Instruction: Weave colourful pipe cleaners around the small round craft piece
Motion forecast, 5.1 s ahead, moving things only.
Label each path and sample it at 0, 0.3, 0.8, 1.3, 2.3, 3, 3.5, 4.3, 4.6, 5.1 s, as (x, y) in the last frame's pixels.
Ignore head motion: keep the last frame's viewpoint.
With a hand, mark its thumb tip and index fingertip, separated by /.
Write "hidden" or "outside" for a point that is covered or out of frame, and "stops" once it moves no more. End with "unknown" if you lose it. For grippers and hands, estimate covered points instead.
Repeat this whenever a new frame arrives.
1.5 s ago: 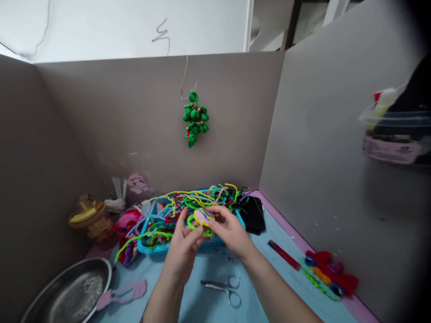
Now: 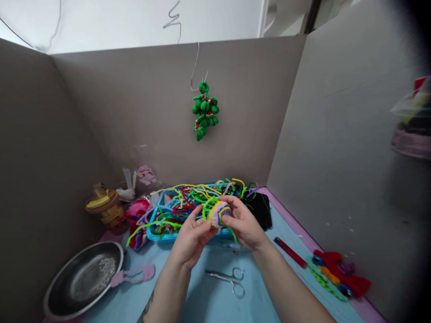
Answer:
round multicoloured pipe-cleaner craft piece: (218, 214) (218, 213) (216, 215) (217, 214) outside outside outside outside outside outside
left hand: (213, 220)/(202, 203) (212, 217)/(188, 198) (208, 216)/(185, 200) (208, 216)/(191, 200) outside/(188, 298) outside/(197, 302) outside/(194, 300) outside outside outside
right hand: (222, 217)/(222, 200) (221, 214)/(221, 201) (217, 216)/(219, 202) (216, 216)/(217, 198) outside/(222, 319) outside/(230, 318) outside/(234, 307) outside/(228, 303) outside/(225, 318) outside/(231, 298)

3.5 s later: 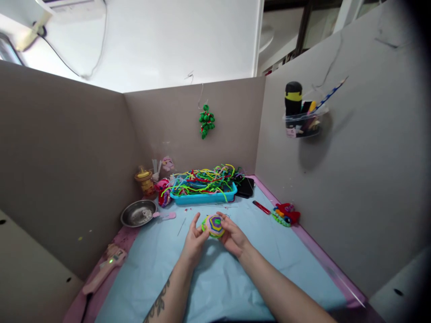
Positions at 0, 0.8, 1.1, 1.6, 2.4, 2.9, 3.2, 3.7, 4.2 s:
round multicoloured pipe-cleaner craft piece: (215, 226) (214, 225) (212, 226) (214, 226) (206, 235) (204, 239) (203, 233) (203, 235) (213, 225)
left hand: (210, 230)/(200, 213) (212, 234)/(212, 221) (210, 232)/(208, 219) (213, 236)/(211, 218) (200, 229)/(203, 220) (197, 227)/(204, 227) (194, 228)/(203, 219) (198, 229)/(207, 223) (193, 222)/(196, 213)
right hand: (220, 222)/(219, 214) (214, 230)/(216, 210) (213, 238)/(213, 212) (215, 225)/(218, 210) (206, 233)/(209, 214) (200, 251)/(203, 220) (204, 235)/(208, 214) (204, 238)/(206, 217) (219, 223)/(221, 209)

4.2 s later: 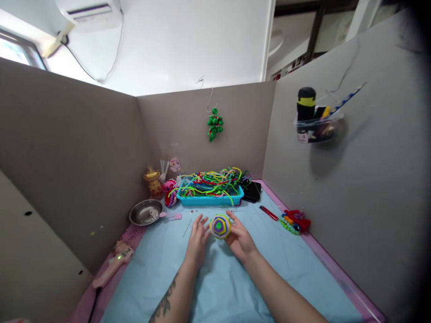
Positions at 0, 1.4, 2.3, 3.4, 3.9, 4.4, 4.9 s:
round multicoloured pipe-cleaner craft piece: (220, 227) (217, 239) (216, 233) (215, 224) (215, 224) (203, 223) (203, 227)
left hand: (200, 222)/(202, 214) (210, 229)/(212, 220) (209, 229)/(205, 218) (216, 229)/(200, 217) (215, 227)/(200, 217) (202, 225)/(194, 218) (202, 227)/(196, 222)
right hand: (226, 226)/(228, 212) (221, 233)/(217, 220) (221, 232)/(219, 220) (220, 226)/(220, 217) (218, 229)/(219, 217) (234, 211)/(236, 207) (221, 198)/(219, 198)

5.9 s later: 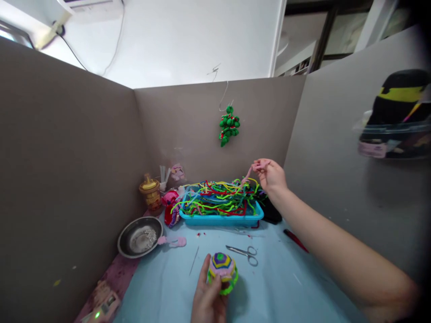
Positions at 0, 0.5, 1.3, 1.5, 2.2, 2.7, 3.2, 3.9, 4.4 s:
round multicoloured pipe-cleaner craft piece: (222, 272) (221, 272) (203, 263) (202, 262) (207, 264) (199, 262) (200, 261) (208, 263) (213, 264)
pale pink pipe cleaner: (250, 171) hidden hidden hidden hidden (242, 185) stops
left hand: (218, 272)/(208, 256) (215, 273)/(206, 256) (200, 268)/(188, 257) (199, 269)/(187, 255) (201, 269)/(192, 258) (208, 270)/(184, 259) (209, 272)/(186, 259) (208, 269)/(190, 260) (213, 270)/(197, 260)
right hand: (259, 165)/(260, 164) (220, 183)/(212, 181) (205, 200)/(200, 199) (221, 197)/(220, 199) (218, 188)/(215, 190) (214, 268)/(206, 267) (212, 268)/(207, 269) (230, 214)/(229, 213) (227, 197)/(226, 202)

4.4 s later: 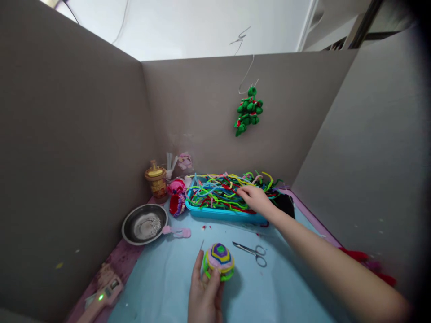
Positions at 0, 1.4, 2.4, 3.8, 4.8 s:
round multicoloured pipe-cleaner craft piece: (219, 260) (217, 251) (232, 262) (230, 259) (225, 261)
red pipe cleaner: (241, 206) hidden hidden outside outside
left hand: (219, 267)/(201, 253) (224, 270)/(203, 243) (242, 280)/(217, 246) (240, 279)/(214, 245) (238, 273)/(213, 244)
right hand: (238, 191)/(236, 196) (269, 243)/(257, 236) (247, 280)/(235, 273) (241, 276)/(251, 266) (242, 270)/(236, 272)

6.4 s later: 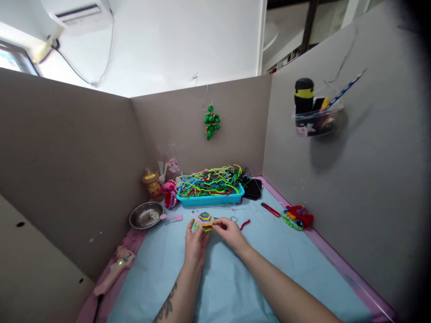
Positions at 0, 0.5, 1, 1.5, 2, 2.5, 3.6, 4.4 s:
round multicoloured pipe-cleaner craft piece: (204, 222) (204, 224) (206, 220) (207, 219) (205, 224) (205, 222) (190, 221) (199, 220)
red pipe cleaner: (240, 229) (238, 229) (239, 226) (237, 223) (237, 225) (237, 224) (216, 227) (212, 226)
left hand: (202, 223)/(195, 219) (210, 227)/(194, 216) (209, 226)/(195, 216) (212, 227)/(199, 216) (204, 223)/(194, 219) (214, 226)/(194, 216) (189, 222)/(180, 220) (198, 223)/(191, 219)
right hand: (214, 226)/(212, 227) (214, 223)/(213, 230) (213, 225)/(215, 228) (213, 225)/(216, 217) (212, 227)/(215, 220) (214, 225)/(218, 219) (227, 229)/(223, 220) (217, 225)/(215, 226)

